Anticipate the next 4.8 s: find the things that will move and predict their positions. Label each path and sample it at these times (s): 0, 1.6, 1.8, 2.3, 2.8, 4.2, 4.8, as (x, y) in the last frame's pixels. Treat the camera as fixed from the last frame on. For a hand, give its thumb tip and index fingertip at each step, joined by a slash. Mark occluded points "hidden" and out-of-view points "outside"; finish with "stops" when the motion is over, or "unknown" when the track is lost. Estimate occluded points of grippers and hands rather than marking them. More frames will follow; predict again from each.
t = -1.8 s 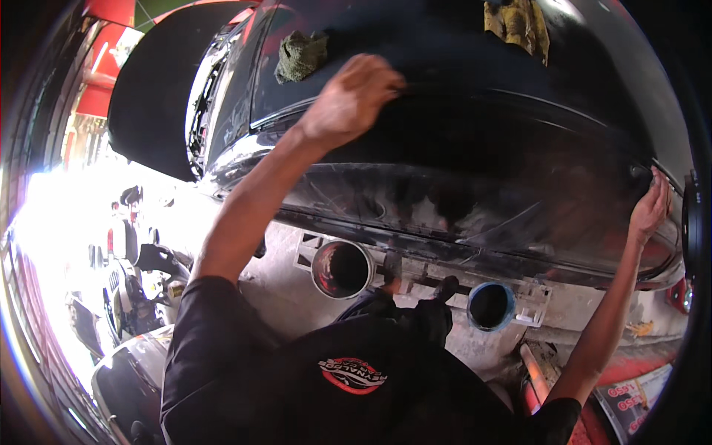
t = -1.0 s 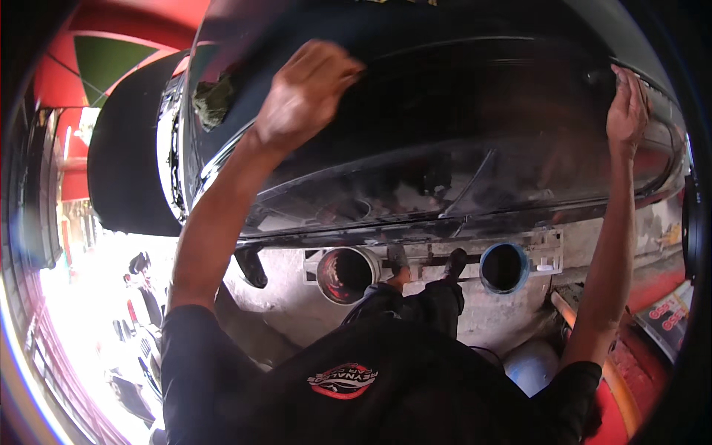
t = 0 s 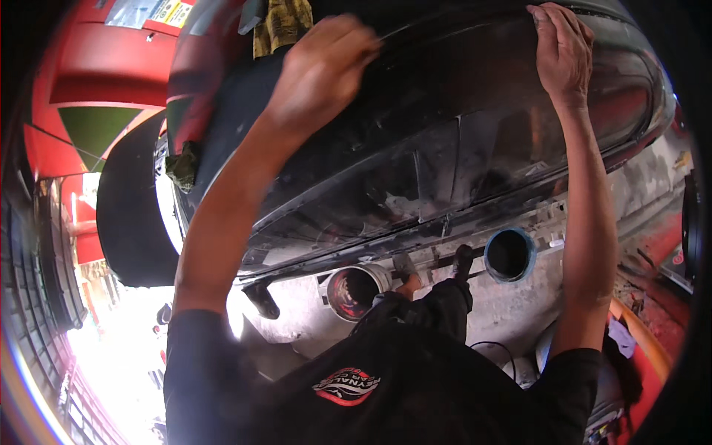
green cloth: (181, 167) (181, 167) (181, 167) (181, 167) (181, 167) hidden (395, 24)
folded dark sandpaper: (378, 46) (490, 4) (420, 32) (439, 28) (437, 26) (548, 194) (554, 226)
left hand: (377, 51)/(381, 43) (468, 4)/outside (409, 35)/(416, 26) (436, 26)/(432, 16) (439, 25)/(431, 18) (202, 116)/(176, 116) (473, 16)/(472, 12)
right hand: (545, 14)/(540, 13) (512, 13)/(512, 12) (526, 18)/(530, 20) (519, 19)/(524, 20) (520, 20)/(527, 21) (552, 193)/(550, 177) (554, 225)/(549, 216)

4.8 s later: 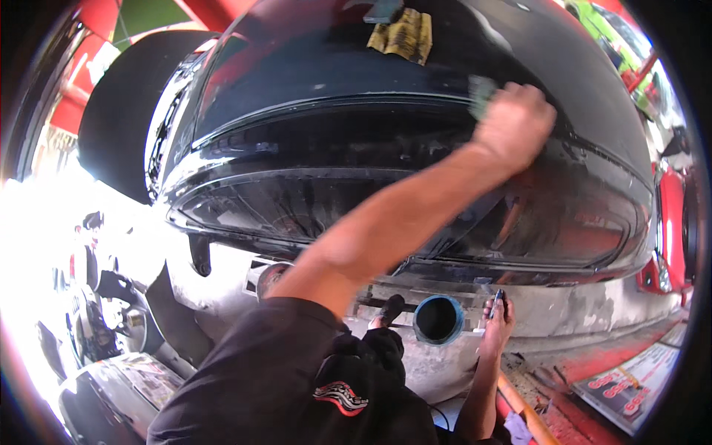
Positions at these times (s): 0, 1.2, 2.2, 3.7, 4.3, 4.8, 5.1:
green cloth: (482, 97) (229, 113) (225, 115) (210, 113) (215, 108) (215, 106) (205, 110)
folded dark sandpaper: (498, 303) (490, 110) (402, 99) (411, 107) (423, 109) (372, 108) (407, 108)
left hand: (529, 122)/(530, 119) (223, 112)/(220, 113) (226, 113)/(220, 110) stops
right hand: (499, 301)/(498, 294) (501, 112)/(504, 106) (406, 95)/(412, 91) (425, 108)/(417, 98) (442, 116)/(422, 108) (405, 111)/(381, 106) (433, 113)/(406, 103)

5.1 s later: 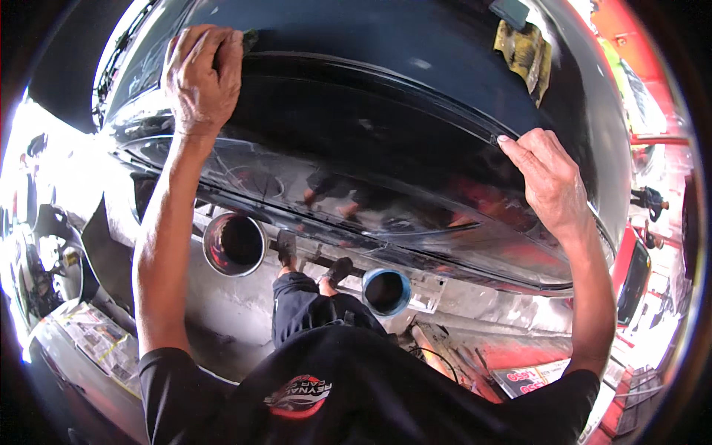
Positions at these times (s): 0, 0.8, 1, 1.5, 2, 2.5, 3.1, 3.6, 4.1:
green cloth: (248, 41) (219, 53) (227, 47) (216, 54) (222, 52) (224, 48) (221, 52) (222, 57) (182, 59)
folded dark sandpaper: (497, 140) (493, 137) (507, 147) (535, 168) (494, 136) (408, 88) (419, 94) (458, 120) (455, 113)
left hand: (236, 37)/(228, 36) (249, 45)/(226, 38) (253, 37)/(230, 36) (243, 36)/(229, 38) (246, 35)/(230, 37) (252, 37)/(233, 36) (245, 37)/(229, 37) (244, 41)/(230, 40) (178, 52)/(171, 54)
right hand: (521, 162)/(503, 138) (502, 149)/(491, 130) (432, 120)/(429, 113) (543, 184)/(534, 166) (511, 158)/(501, 141) (442, 114)/(433, 102) (459, 119)/(445, 106) (472, 137)/(465, 124) (473, 124)/(451, 107)

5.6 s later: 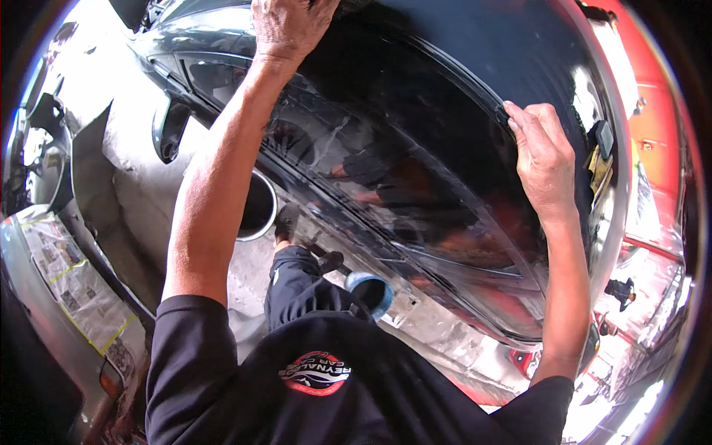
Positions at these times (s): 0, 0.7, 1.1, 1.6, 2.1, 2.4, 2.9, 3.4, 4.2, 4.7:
green cloth: hidden hidden outside outside (354, 1) (363, 5) (355, 2) (557, 182) (530, 53) (521, 74)
folded dark sandpaper: (504, 113) (475, 85) (447, 42) (580, 252) (575, 287) (555, 301) (578, 255) (586, 267) (513, 323) (572, 254)
left hand: outside outside outside (568, 209)/(567, 206) (530, 148)/(530, 143) outside outside (562, 216)/(562, 210) (527, 37)/(526, 26) (519, 156)/(527, 139)
right hand: (514, 123)/(509, 107) (487, 91)/(476, 80) (479, 51)/(475, 49) (590, 254)/(593, 242) (581, 291)/(584, 267) (564, 304)/(559, 273) (571, 261)/(575, 230) (587, 268)/(591, 242) (512, 322)/(516, 306) (571, 257)/(579, 250)

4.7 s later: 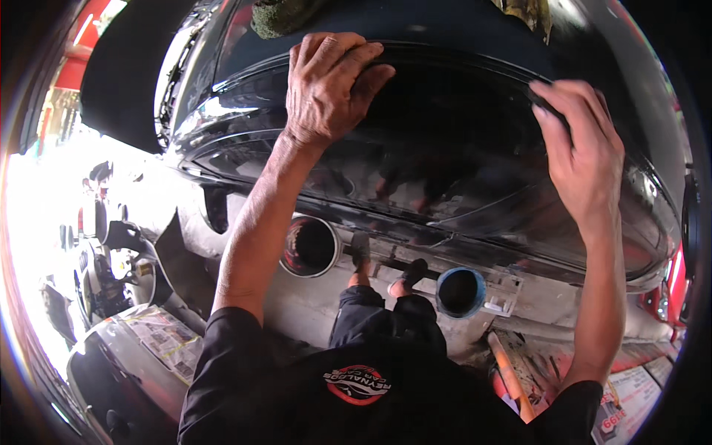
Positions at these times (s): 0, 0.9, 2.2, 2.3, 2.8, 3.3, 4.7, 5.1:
folded dark sandpaper: (543, 103) (512, 79) (402, 57) (449, 65) (407, 56) (317, 60) (310, 60) (536, 93)
left hand: (383, 63)/(369, 46) (353, 76)/(343, 58) (345, 69)/(342, 58) (342, 69)/(338, 60) (236, 87)/(238, 77) (241, 86)/(243, 75) (239, 87)/(237, 82) (229, 94)/(232, 88)
right hand: (548, 109)/(544, 90) (528, 87)/(517, 70) (424, 55)/(407, 47) (461, 66)/(442, 56) (419, 56)/(397, 50) (331, 50)/(321, 50) (332, 49)/(328, 51) (535, 93)/(518, 81)

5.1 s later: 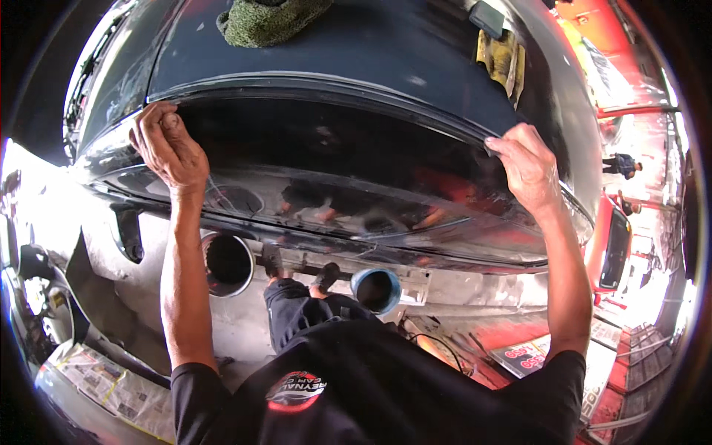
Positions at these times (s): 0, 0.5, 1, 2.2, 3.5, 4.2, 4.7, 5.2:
folded dark sandpaper: (492, 148) (489, 144) (451, 126) (209, 81) (171, 96) (198, 81) (188, 87) hidden
left hand: (167, 111)/(170, 103) (167, 109)/(168, 101) (170, 107)/(167, 101) (168, 107)/(166, 102) (157, 123)/(141, 118) (162, 116)/(147, 109) (159, 114)/(152, 102) (163, 106)/(158, 92)
right hand: (490, 146)/(479, 136) (488, 142)/(477, 135) (461, 125)/(447, 116) (219, 69)/(217, 70) (168, 83)/(165, 82) (208, 74)/(201, 72) (205, 79)/(209, 76) (260, 80)/(255, 79)

